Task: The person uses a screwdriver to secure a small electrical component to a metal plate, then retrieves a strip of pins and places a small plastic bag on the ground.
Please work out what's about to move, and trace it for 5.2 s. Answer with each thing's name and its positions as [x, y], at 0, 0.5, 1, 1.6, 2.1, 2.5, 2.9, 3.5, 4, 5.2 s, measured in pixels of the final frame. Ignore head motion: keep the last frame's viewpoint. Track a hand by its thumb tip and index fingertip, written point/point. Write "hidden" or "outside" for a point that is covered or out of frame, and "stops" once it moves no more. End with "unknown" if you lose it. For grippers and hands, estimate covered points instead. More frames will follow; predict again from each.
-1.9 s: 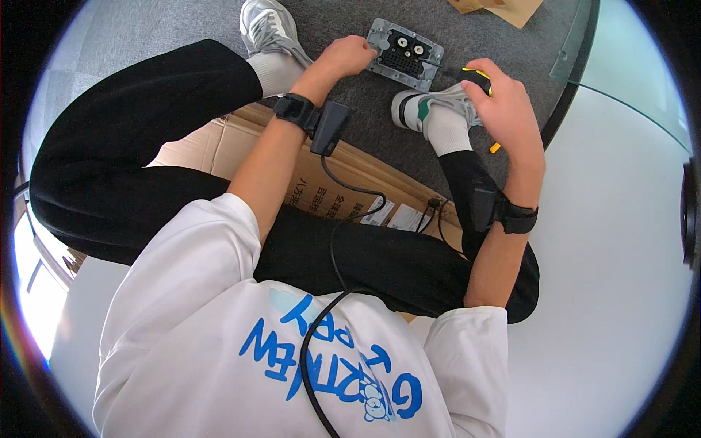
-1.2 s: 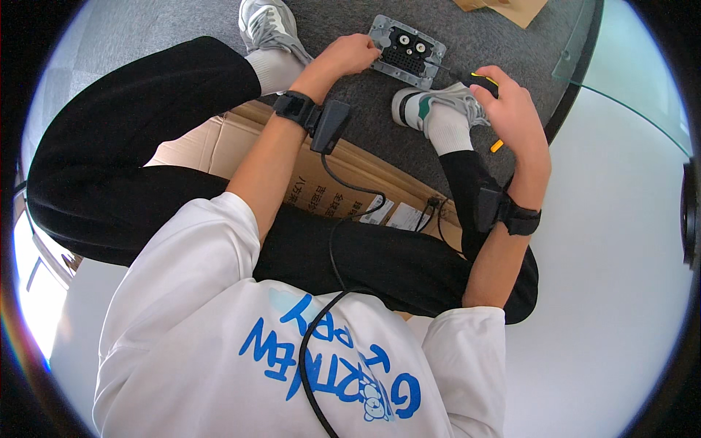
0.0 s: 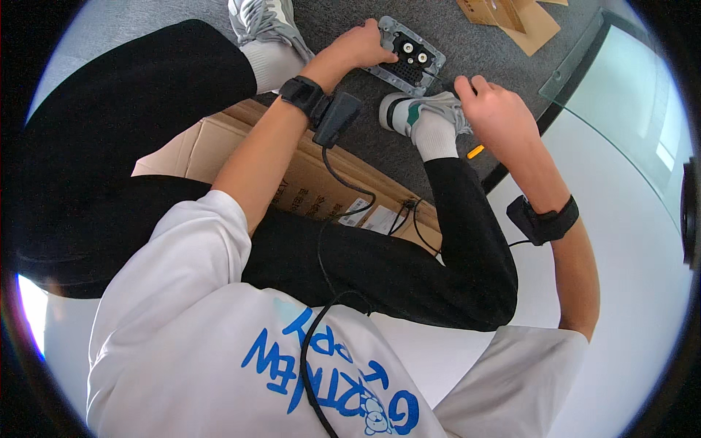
grey metal socket plate with green gasket: [405, 57] [413, 61] [413, 60] [415, 59] [412, 61] [414, 60] [411, 60] [414, 75] [411, 73] [408, 65]
left hand: [393, 57]/[370, 29] [397, 64]/[373, 35] [399, 65]/[375, 36] [401, 71]/[380, 41] [394, 72]/[373, 40] [396, 72]/[375, 38] [396, 73]/[371, 46] [392, 67]/[370, 30] [389, 68]/[367, 30] [390, 73]/[369, 41]
right hand: [476, 109]/[470, 93] [476, 91]/[489, 66] [469, 100]/[472, 80] [469, 109]/[468, 94] [466, 92]/[470, 92] [466, 96]/[472, 82] [477, 105]/[471, 91] [474, 112]/[471, 86] [473, 114]/[479, 106] [466, 98]/[471, 86]

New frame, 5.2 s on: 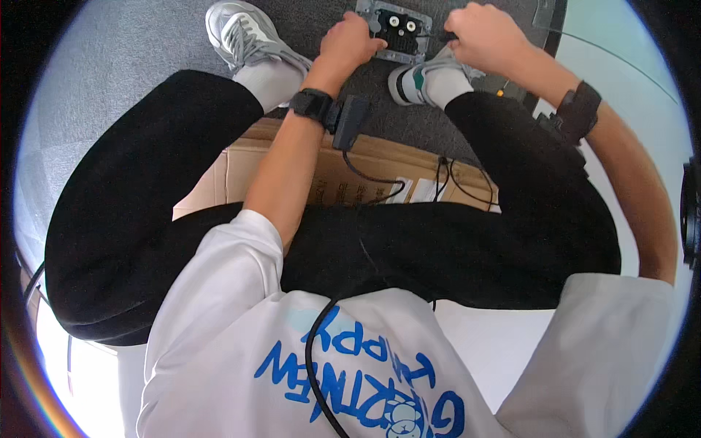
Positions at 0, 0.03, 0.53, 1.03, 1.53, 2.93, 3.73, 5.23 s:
black and yellow screwdriver: [445, 35] [446, 33] [514, 39] [521, 52] [486, 46] [491, 29] stops
grey metal socket plate with green gasket: [394, 32] [394, 31] [389, 29] [383, 27] [376, 31] [379, 19] [393, 16] [391, 21]
black connector block with metal pins: [399, 43] [398, 40] [391, 38] [386, 38] [380, 43] [380, 8] [406, 12] [402, 20]
left hand: [381, 45]/[348, 23] [381, 44]/[348, 22] [371, 36]/[339, 19] [378, 34]/[338, 18] [368, 38]/[330, 23] [364, 5]/[365, 29] [372, 4]/[347, 6] [398, 39]/[343, 1]
right hand: [460, 45]/[460, 32] [458, 41]/[458, 28] [523, 50]/[519, 32] [520, 67]/[527, 52] [482, 54]/[491, 38] [403, 37]/[397, 5] [415, 1]/[404, 12] [408, 1]/[393, 7]

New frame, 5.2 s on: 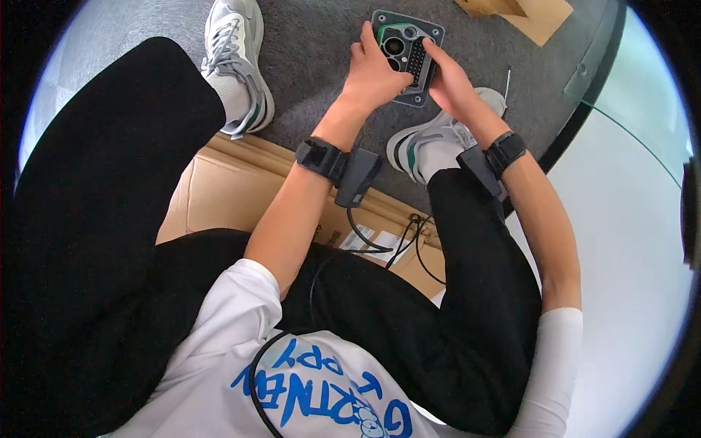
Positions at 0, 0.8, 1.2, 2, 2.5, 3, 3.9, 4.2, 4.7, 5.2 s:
left hand: [406, 80]/[361, 25] [403, 84]/[361, 22] [404, 81]/[367, 20] [404, 77]/[370, 15] [401, 72]/[373, 13] [400, 72]/[370, 15] [401, 67]/[370, 13] [399, 64]/[369, 13] [402, 62]/[370, 17] [408, 57]/[370, 14]

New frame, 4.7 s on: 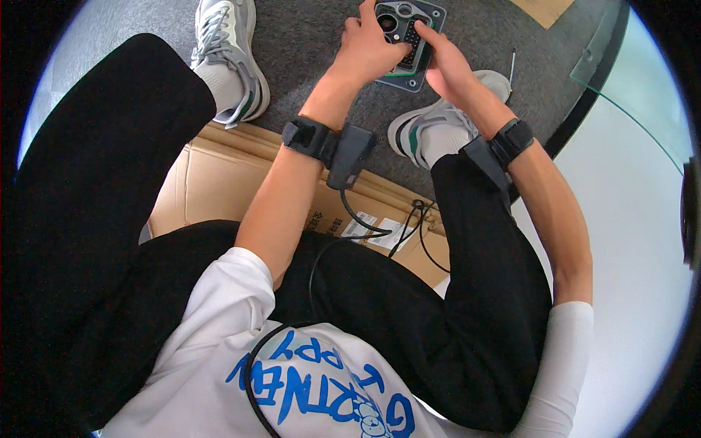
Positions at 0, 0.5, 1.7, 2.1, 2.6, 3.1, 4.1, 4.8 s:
left hand: [401, 44]/outside [407, 38]/outside [401, 33]/outside [403, 32]/outside [398, 27]/[361, 0] [399, 19]/outside [395, 17]/[356, 1] [400, 23]/outside
right hand: [420, 23]/[405, 24] [419, 23]/[411, 25] [428, 22]/[411, 31] [427, 21]/[411, 28] [425, 19]/[410, 24] [427, 18]/[412, 19] [423, 16]/[410, 23] [439, 18]/[411, 18]

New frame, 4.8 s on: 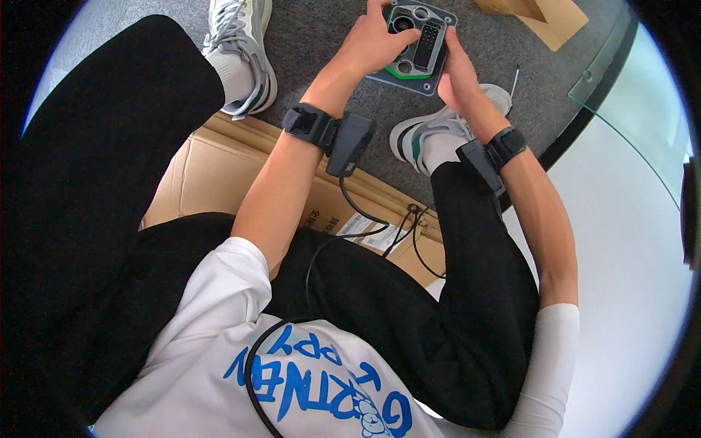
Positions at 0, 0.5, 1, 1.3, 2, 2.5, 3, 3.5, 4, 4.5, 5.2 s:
grey metal socket plate with green gasket: [413, 46] [411, 47] [413, 48] [413, 48] [408, 48] [410, 50] [425, 50] [360, 1] [376, 33] [389, 43] [397, 44]
black connector block with metal pins: [426, 46] [423, 49] [424, 50] [423, 50] [419, 52] [416, 57] [420, 57] [424, 57] [449, 43] [459, 60] [480, 82]
right hand: [448, 30]/[420, 27] [446, 29]/[419, 27] [449, 31]/[420, 28] [450, 31]/[420, 28] [455, 35]/[424, 31] [430, 48]/[424, 37] [434, 50]/[426, 41] [430, 49]/[421, 37] [455, 36]/[442, 25] [468, 54]/[452, 43] [492, 69]/[474, 57]

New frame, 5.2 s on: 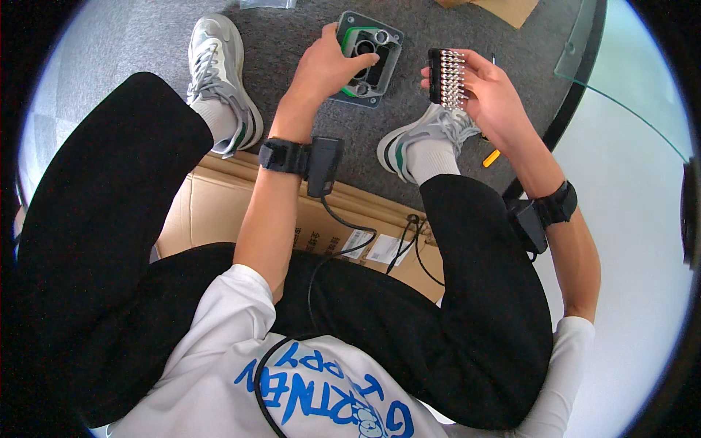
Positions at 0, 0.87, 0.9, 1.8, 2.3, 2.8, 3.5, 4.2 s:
grey metal socket plate with green gasket: [364, 59] [365, 93] stops
black connector block with metal pins: [446, 78] [461, 95] [456, 93] [352, 15] [369, 37] [399, 64] [536, 109] [504, 133]
small clear plastic bag: [267, 3] [267, 3] [267, 3] [267, 3] [267, 3] [267, 3] outside [296, 9]
left hand: [372, 59]/[333, 23] [415, 36]/[416, 24] [418, 42]/[423, 29] [319, 37]/outside [347, 54]/[359, 6] [393, 85]/[384, 40] outside outside
right hand: [454, 61]/[434, 54] [467, 63]/[432, 48] [463, 62]/[430, 47] outside outside/[336, 3] outside/[368, 43] [539, 74]/[526, 101] [502, 95]/[495, 131]

